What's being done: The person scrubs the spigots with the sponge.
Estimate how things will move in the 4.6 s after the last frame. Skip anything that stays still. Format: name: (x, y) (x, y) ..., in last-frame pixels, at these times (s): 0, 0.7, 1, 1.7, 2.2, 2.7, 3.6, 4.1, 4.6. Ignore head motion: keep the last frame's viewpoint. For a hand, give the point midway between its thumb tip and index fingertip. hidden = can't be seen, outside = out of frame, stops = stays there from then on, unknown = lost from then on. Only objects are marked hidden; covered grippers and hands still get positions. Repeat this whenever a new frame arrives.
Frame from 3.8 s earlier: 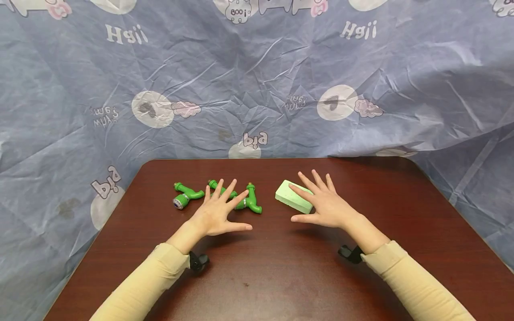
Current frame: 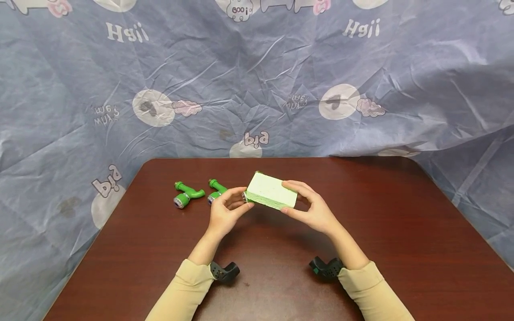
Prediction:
green spigot: hidden (250, 192) (254, 184) (255, 190) (253, 192) (252, 190) (254, 178) stops
pale green sponge: (271, 192) (273, 184) (280, 179) (277, 179) (270, 180) (275, 179) (291, 170) (286, 177) (287, 177)
left hand: (255, 197) (255, 189) (253, 189) (256, 191) (257, 192) (255, 190) (246, 185) stops
right hand: (289, 198) (289, 189) (295, 185) (292, 184) (286, 185) (291, 184) (304, 177) (300, 181) (300, 180)

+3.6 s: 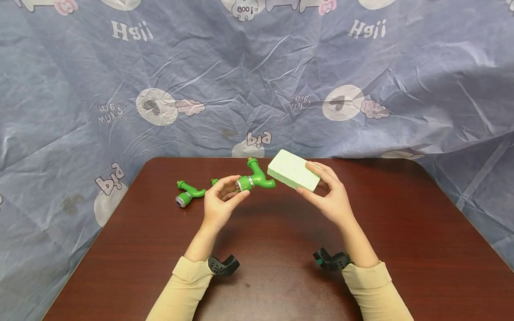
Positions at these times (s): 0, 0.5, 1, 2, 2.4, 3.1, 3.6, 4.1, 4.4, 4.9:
green spigot: (257, 178) (256, 177) (256, 177) (253, 178) (253, 183) (255, 187) (247, 191) (253, 189) (251, 186) (248, 183)
pale green sponge: (294, 171) (289, 178) (290, 178) (298, 168) (284, 172) (282, 172) (268, 181) (273, 177) (278, 176) (278, 177)
right hand: (307, 178) (303, 182) (303, 181) (312, 174) (300, 179) (297, 181) (282, 190) (288, 186) (293, 185) (293, 186)

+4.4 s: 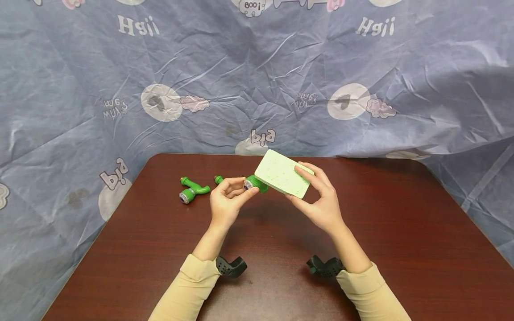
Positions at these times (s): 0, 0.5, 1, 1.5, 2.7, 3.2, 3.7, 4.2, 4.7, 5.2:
green spigot: (256, 184) (253, 180) (252, 177) (251, 174) (264, 180) (265, 180) (267, 179) (263, 175) (263, 177) (264, 179)
pale green sponge: (284, 174) (283, 175) (283, 175) (281, 177) (293, 174) (294, 174) (295, 172) (299, 167) (274, 182) (291, 170)
right hand: (298, 183) (298, 185) (298, 184) (296, 186) (304, 179) (305, 179) (306, 178) (312, 174) (289, 189) (305, 179)

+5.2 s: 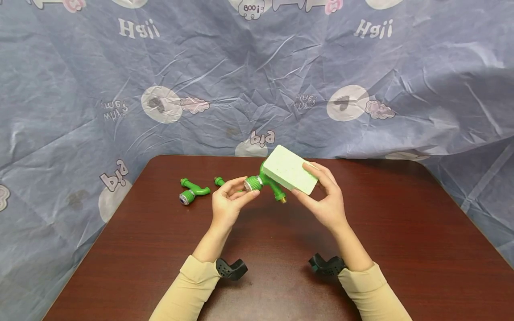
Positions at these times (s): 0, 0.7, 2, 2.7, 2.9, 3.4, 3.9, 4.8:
green spigot: (263, 180) (253, 174) (268, 180) (257, 173) (256, 172) (259, 176) (260, 176) (254, 177)
left hand: (258, 186) (252, 183) (261, 189) (249, 181) (248, 181) (250, 180) (252, 183) (248, 179)

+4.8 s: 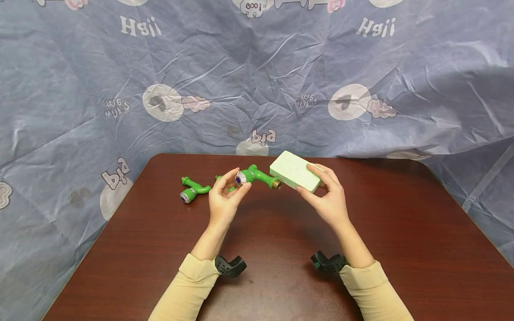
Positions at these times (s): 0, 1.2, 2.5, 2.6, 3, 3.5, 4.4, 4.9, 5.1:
green spigot: (255, 176) (253, 182) (254, 181) (254, 180) (259, 181) (263, 180) (258, 183) (265, 182) (258, 184)
pale green sponge: (296, 172) (284, 179) (300, 169) (298, 170) (295, 172) (297, 171) (280, 176) (290, 171) (282, 175)
left hand: (250, 178) (255, 182) (245, 176) (246, 175) (250, 178) (256, 184) (261, 189) stops
right hand: (308, 178) (300, 185) (313, 175) (310, 177) (307, 179) (309, 177) (295, 186) (303, 182) (297, 186)

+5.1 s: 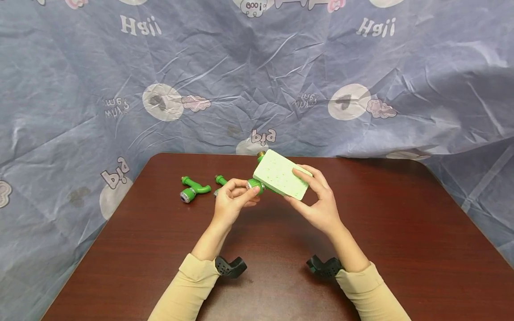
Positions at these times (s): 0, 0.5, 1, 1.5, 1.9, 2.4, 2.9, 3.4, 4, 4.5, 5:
green spigot: (258, 184) (254, 174) (251, 175) (250, 175) (250, 175) (252, 175) (255, 178) (256, 187) (254, 190) (247, 197) (259, 190)
pale green sponge: (282, 175) (290, 174) (281, 180) (295, 176) (280, 182) (293, 175) (285, 178) (284, 177) (286, 175) (273, 185) (296, 169)
left hand: (259, 188) (249, 183) (248, 183) (245, 182) (247, 183) (246, 180) (250, 179) (252, 180) (257, 184) (263, 190) (265, 189)
right hand: (297, 186) (304, 184) (297, 189) (309, 184) (298, 189) (307, 183) (299, 186) (297, 186) (298, 184) (289, 193) (308, 179)

